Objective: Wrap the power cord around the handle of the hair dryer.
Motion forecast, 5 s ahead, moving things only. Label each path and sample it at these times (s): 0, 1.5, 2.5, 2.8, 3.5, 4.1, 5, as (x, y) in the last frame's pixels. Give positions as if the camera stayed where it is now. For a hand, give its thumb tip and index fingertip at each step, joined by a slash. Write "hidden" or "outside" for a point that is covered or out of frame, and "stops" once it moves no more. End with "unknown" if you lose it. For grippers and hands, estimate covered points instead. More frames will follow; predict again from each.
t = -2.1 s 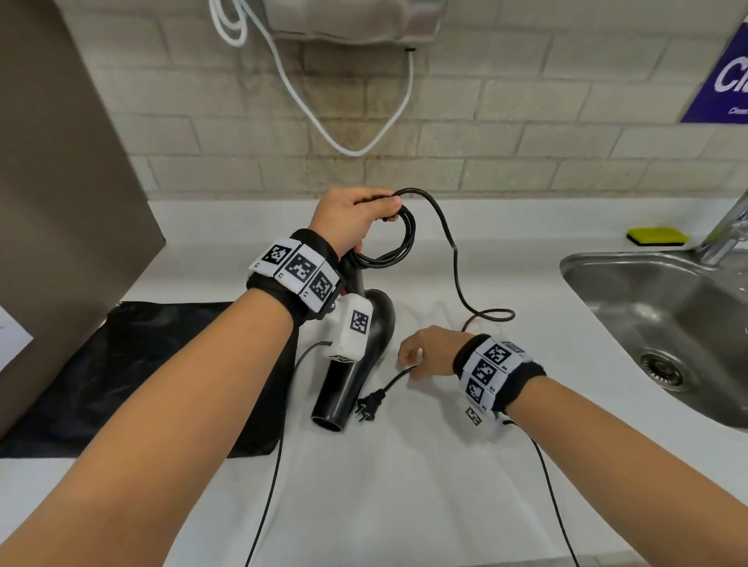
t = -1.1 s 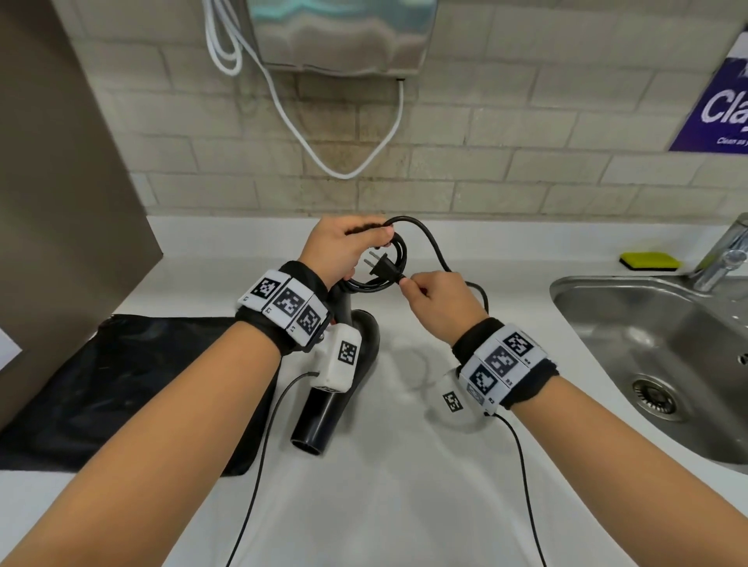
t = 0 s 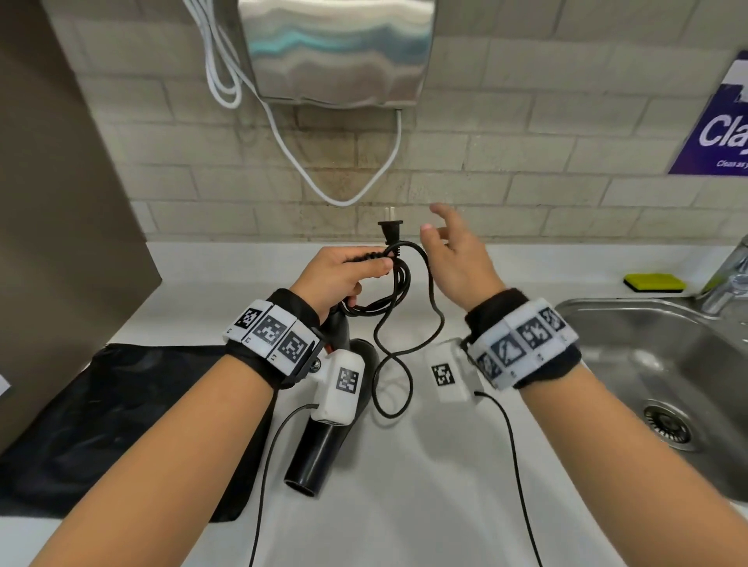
black power cord with plug: (395, 286) (373, 268) (368, 274) (378, 275) (371, 275) (377, 287) (380, 291)
left hand: (387, 263)/(393, 255) (349, 235)/(362, 227) (343, 226)/(359, 229) (359, 231)/(370, 223) (362, 234)/(370, 234) (375, 239)/(385, 242) (387, 259)/(387, 262)
right hand: (423, 221)/(423, 208) (398, 265)/(405, 252) (384, 331)/(380, 341) (407, 286)/(396, 269) (372, 281)/(376, 261) (389, 260)/(386, 265) (401, 241)/(398, 255)

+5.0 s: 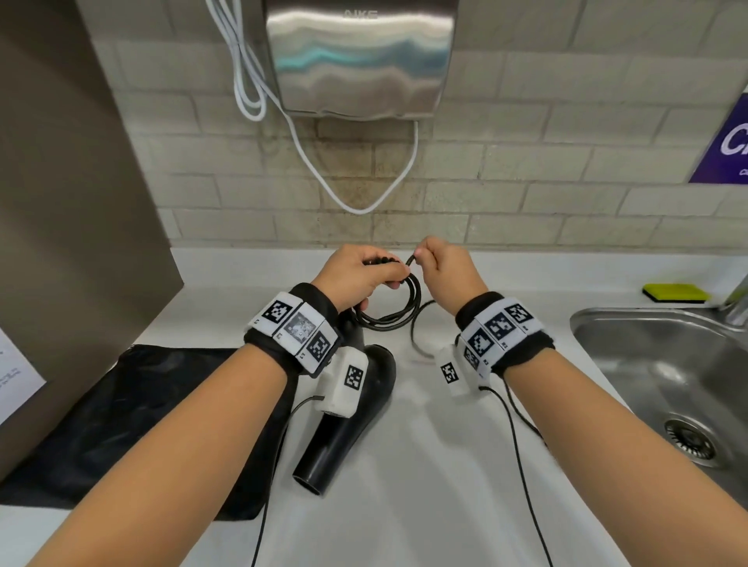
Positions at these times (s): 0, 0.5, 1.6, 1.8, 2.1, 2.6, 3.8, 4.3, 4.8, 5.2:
black power cord with plug: (397, 297) (396, 283) (399, 288) (407, 292) (410, 294) (410, 290) (407, 287) (406, 282) (400, 284) (398, 288)
left hand: (405, 266)/(405, 269) (387, 253)/(397, 246) (396, 254)/(401, 249) (408, 258)/(413, 254) (414, 258)/(418, 264) (414, 253)/(423, 260) (397, 245)/(407, 248) (394, 237)/(404, 248) stops
right hand: (418, 249)/(415, 262) (429, 260)/(419, 265) (453, 399)/(473, 402) (454, 435)/(479, 428) (447, 394)/(451, 399) (416, 286)/(429, 286) (442, 259)/(450, 249) (407, 290)/(417, 274) (402, 295)/(400, 296) (412, 263)/(408, 254)

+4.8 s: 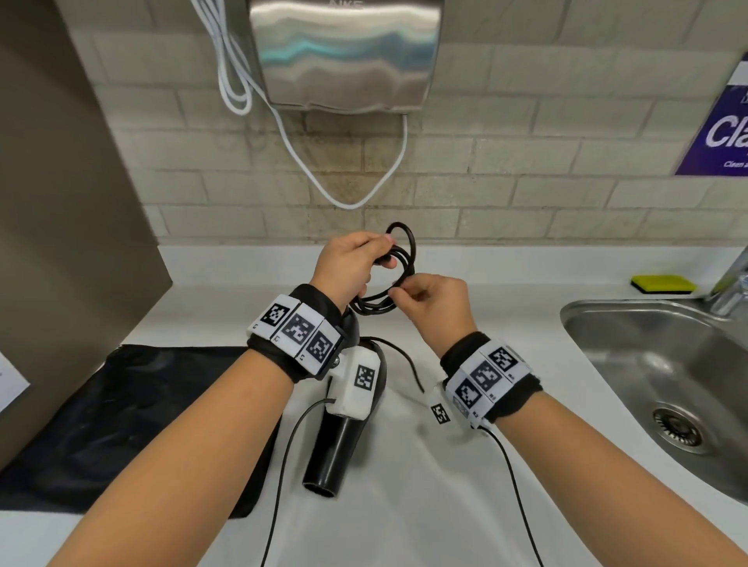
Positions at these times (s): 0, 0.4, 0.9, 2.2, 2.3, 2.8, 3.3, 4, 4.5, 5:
black power cord with plug: (390, 278) (389, 283) (387, 290) (392, 283) (395, 283) (404, 285) (412, 294) (409, 284) (408, 275) (405, 274)
left hand: (386, 235)/(396, 242) (385, 232)/(397, 240) (388, 243)/(402, 247) (397, 254)/(404, 255) (395, 251)/(402, 257) (407, 257)/(414, 249) (419, 264)/(426, 261) (414, 249)/(421, 249) (410, 245)/(422, 228) (398, 232)/(405, 232)
right hand: (392, 289)/(391, 290) (401, 257)/(398, 248) (387, 269)/(398, 250) (417, 236)/(407, 242) (423, 233)/(415, 237) (454, 380)/(469, 380) (467, 440)/(484, 438) (424, 282)/(441, 275) (408, 268)/(410, 254) (464, 351)/(460, 348)

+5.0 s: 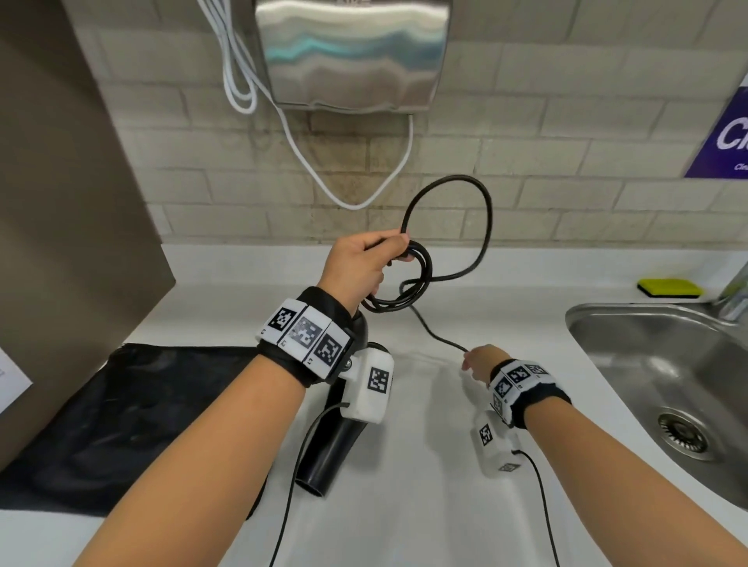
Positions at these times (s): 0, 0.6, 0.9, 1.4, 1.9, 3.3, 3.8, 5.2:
black power cord with plug: (409, 276) (417, 278) (410, 277) (408, 274) (397, 275) (391, 283) (396, 273) (411, 283)
left hand: (404, 234)/(411, 234) (412, 239)/(419, 246) (398, 234)/(407, 251) (398, 237)/(409, 240) (389, 229)/(399, 242) (394, 258)/(397, 254) (412, 251)/(418, 247) (412, 251)/(419, 257)
right hand: (468, 354)/(464, 351) (405, 308)/(391, 298) (446, 335)/(437, 340) (453, 248)/(426, 249) (421, 257)/(422, 267) (418, 279)/(418, 289) (412, 228)/(399, 239) (467, 394)/(474, 400)

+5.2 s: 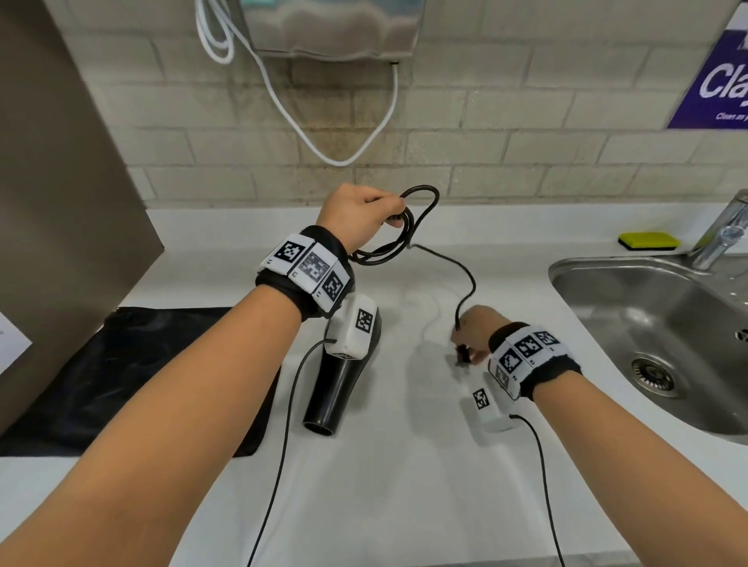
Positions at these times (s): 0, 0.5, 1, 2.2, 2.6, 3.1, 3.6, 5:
black power cord with plug: (397, 234) (396, 231) (410, 225) (393, 214) (399, 216) (400, 213) (390, 212) (392, 222)
left hand: (397, 199)/(405, 206) (398, 197)/(404, 207) (424, 195)/(425, 202) (389, 167)/(393, 166) (412, 172)/(420, 169) (397, 169)/(408, 173) (388, 165)/(399, 177) (404, 204)/(409, 193)
right hand: (453, 340)/(460, 345) (404, 238)/(420, 232) (411, 202)/(403, 202) (428, 201)/(435, 195) (403, 217)/(402, 219) (413, 174)/(408, 176) (409, 198)/(404, 172) (416, 172)/(409, 180)

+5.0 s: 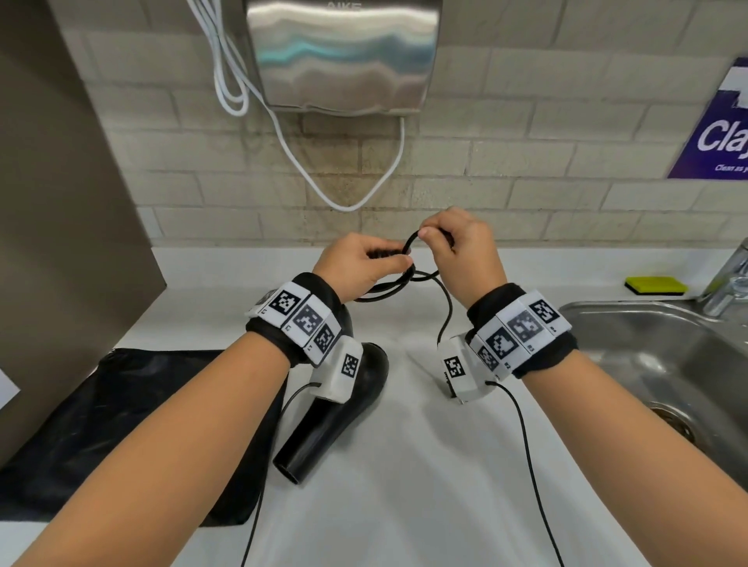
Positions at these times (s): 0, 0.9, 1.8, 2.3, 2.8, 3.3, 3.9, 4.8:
black power cord with plug: (400, 274) (404, 268) (410, 270) (392, 260) (381, 252) (401, 264) (393, 263) (392, 275)
left hand: (412, 257)/(418, 245) (401, 233)/(411, 237) (416, 238)/(424, 240) (387, 221)/(397, 223) (366, 208)/(380, 211) (401, 229)/(408, 219) (388, 218)/(402, 240) (408, 242)/(404, 244)
right hand: (425, 225)/(417, 231) (448, 369)/(444, 367) (400, 258)/(432, 247) (449, 309)/(449, 325) (480, 402)/(485, 401) (454, 199)/(431, 198) (423, 235)/(409, 226) (397, 267)/(391, 251)

